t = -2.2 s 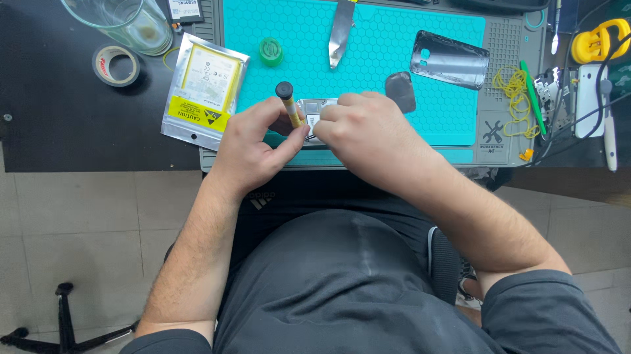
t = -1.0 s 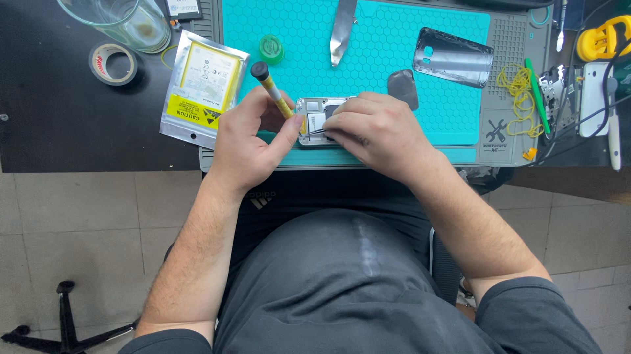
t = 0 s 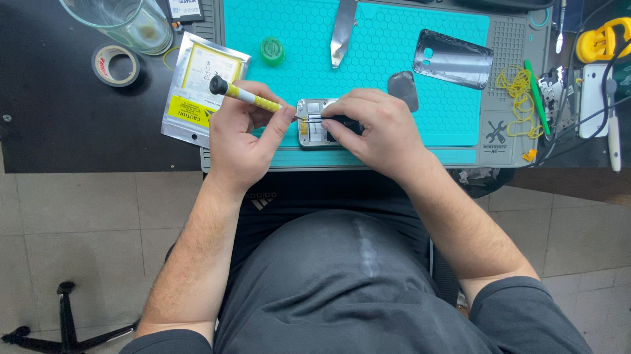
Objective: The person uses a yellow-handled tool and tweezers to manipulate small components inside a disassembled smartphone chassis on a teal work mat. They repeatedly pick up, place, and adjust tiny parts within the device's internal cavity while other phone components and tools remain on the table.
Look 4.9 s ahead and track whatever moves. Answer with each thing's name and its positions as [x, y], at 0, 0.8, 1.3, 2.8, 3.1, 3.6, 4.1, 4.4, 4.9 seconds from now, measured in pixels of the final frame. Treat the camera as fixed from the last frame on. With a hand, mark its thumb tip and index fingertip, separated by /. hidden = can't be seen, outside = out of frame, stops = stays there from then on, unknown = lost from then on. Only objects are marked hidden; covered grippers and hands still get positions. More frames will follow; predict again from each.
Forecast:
yellow-handled precision screwdriver: [254, 99] [247, 97] [251, 96] [253, 95] [252, 95] [255, 99] [271, 103] [274, 108] [265, 100]
black tweezers: [339, 120] [341, 116] [342, 120] [345, 125] [344, 125] [343, 120] outside outside [385, 89]
left hand: [286, 110]/[270, 101] [283, 105]/[268, 97] [282, 106]/[268, 97] [282, 107]/[268, 97] [283, 107]/[269, 98] [285, 109]/[271, 102] [299, 115]/[288, 114] [299, 119]/[288, 112] [292, 112]/[285, 103]
right hand: [328, 119]/[324, 116] [331, 114]/[328, 112] [331, 118]/[329, 117] [334, 124]/[336, 122] [333, 125]/[334, 122] [334, 120]/[335, 120] outside outside [370, 89]/[364, 81]

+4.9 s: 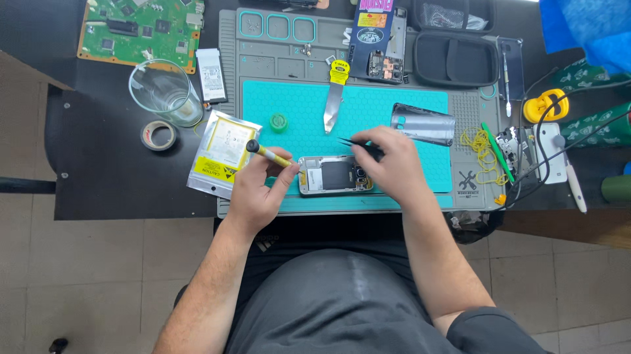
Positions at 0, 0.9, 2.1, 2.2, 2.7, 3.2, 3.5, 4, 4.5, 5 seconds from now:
yellow-handled precision screwdriver: [273, 157] [299, 164] hidden hidden hidden hidden hidden hidden hidden hidden
black tweezers: [367, 148] [402, 160] [402, 160] [402, 160] [402, 160] [402, 160] [402, 160] [402, 160] [402, 160] hidden
left hand: [294, 167]/[289, 160] [298, 173]/[299, 175] [299, 177]/[298, 177] [303, 180]/[295, 173] [272, 175]/[283, 168] [275, 172]/[283, 167] [277, 173]/[286, 166] [302, 183]/[295, 178] [296, 183]/[291, 163] [289, 173]/[290, 157]
right hand: [356, 147]/[351, 141] [287, 179]/[303, 156] [300, 174]/[288, 156] [301, 180]/[285, 169] [291, 185]/[305, 170] [305, 162]/[300, 164] [300, 164]/[303, 163] [314, 170]/[293, 179] [314, 171]/[294, 168] [308, 166]/[290, 165]

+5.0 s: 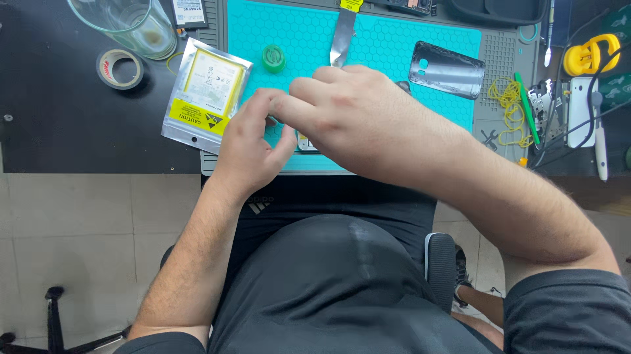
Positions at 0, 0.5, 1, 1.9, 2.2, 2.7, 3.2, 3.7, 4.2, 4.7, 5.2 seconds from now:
right hand: [312, 117]/[290, 115] [299, 111]/[302, 110] [305, 113]/[287, 115] [325, 114]/[300, 101] [327, 123]/[299, 114] [313, 110]/[306, 100] [319, 112]/[298, 119] [302, 112]/[307, 97] [320, 106]/[299, 103] [301, 95]/[313, 96] [287, 113]/[307, 97]

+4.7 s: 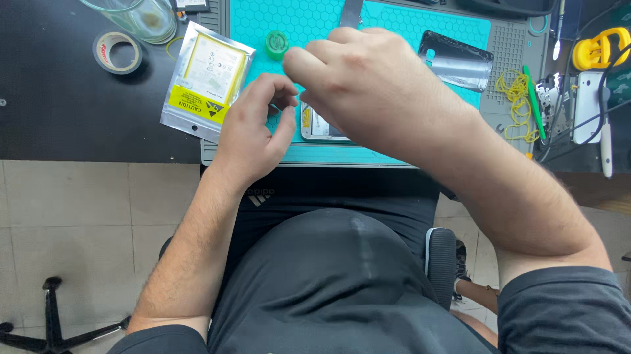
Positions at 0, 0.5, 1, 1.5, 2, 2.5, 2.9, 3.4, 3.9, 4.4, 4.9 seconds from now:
yellow-handled precision screwdriver: hidden hidden hidden hidden hidden hidden [296, 110] [283, 90] [289, 86] [286, 98] [285, 97]
black tweezers: hidden hidden hidden hidden hidden hidden [411, 74] [410, 89] [340, 123] [334, 121] [335, 121]
left hand: [289, 107]/[293, 96] [289, 112]/[293, 100] [291, 109]/[292, 100] [293, 108]/[296, 94] [294, 110]/[295, 101] [312, 124]/[309, 107] [316, 113]/[291, 114] [313, 97]/[290, 112] [312, 98]/[307, 92] [309, 105]/[307, 108] [310, 108]/[303, 107]
right hand: [306, 83]/[318, 84] [290, 102]/[312, 85] [304, 100]/[303, 94] [316, 88]/[298, 93] [303, 86]/[320, 89] [302, 120]/[311, 105] [395, 82]/[397, 66] [411, 99]/[412, 88] [336, 124]/[328, 118] [337, 116]/[324, 117] [335, 120]/[323, 119]

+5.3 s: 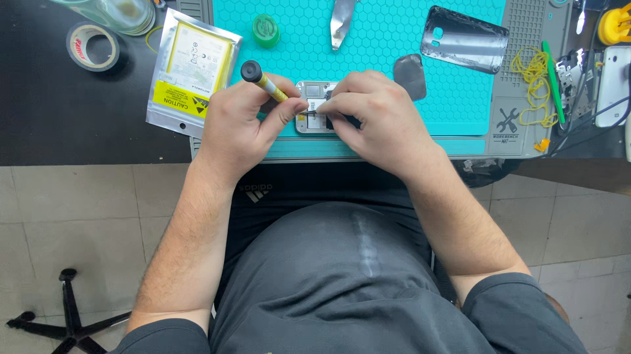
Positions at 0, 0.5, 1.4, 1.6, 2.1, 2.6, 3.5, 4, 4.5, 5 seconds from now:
yellow-handled precision screwdriver: [273, 90] [274, 89] [272, 86] [271, 87] [284, 96] [287, 85] [291, 87] [291, 97] [272, 93] [265, 99]
black tweezers: [335, 115] [325, 112] [336, 106] [336, 106] [337, 107] [337, 106] [331, 105] [327, 108] [325, 108] [319, 106]
left hand: [302, 101]/[295, 101] [302, 100]/[295, 101] [302, 97]/[294, 98] [302, 97]/[294, 98] [311, 104]/[299, 105] [288, 92]/[310, 96] [299, 97]/[319, 89] [316, 100]/[290, 100] [308, 96]/[298, 100] [303, 95]/[292, 103]
right hand: [334, 115]/[320, 111] [330, 109]/[330, 113] [332, 109]/[316, 106] [334, 110]/[320, 109] [336, 111]/[318, 109] [337, 111]/[321, 109] [338, 107]/[328, 108] [332, 104]/[331, 110] [330, 105]/[334, 110] [331, 101]/[322, 108]

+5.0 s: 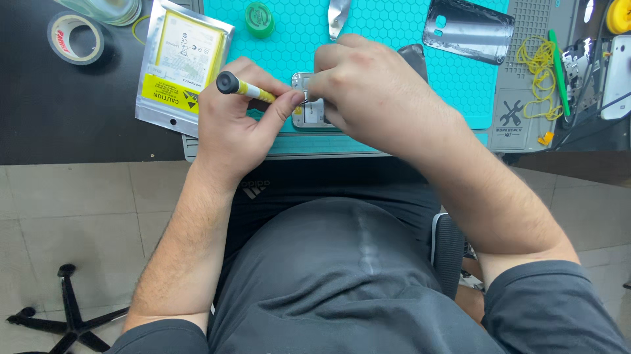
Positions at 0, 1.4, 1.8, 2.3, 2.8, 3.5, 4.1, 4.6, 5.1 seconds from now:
yellow-handled precision screwdriver: [258, 93] [255, 90] [255, 89] [255, 85] [252, 83] [251, 70] [247, 67] stops
black tweezers: [315, 100] [326, 98] [310, 102] [332, 98] [308, 103] [322, 98] [314, 102] [329, 98] [327, 100]
left hand: [299, 89]/[288, 97] [296, 87]/[282, 96] [296, 85]/[281, 95] [294, 81]/[280, 96] [291, 79]/[276, 98] [289, 70]/[271, 89] [286, 68]/[268, 87] stops
right hand: [328, 95]/[319, 102] [328, 100]/[323, 103] [326, 97]/[329, 103] [328, 102]/[316, 100] [325, 100]/[331, 108] [329, 101]/[316, 101] [325, 101]/[330, 106] [330, 101]/[315, 102] [329, 106]/[317, 104]

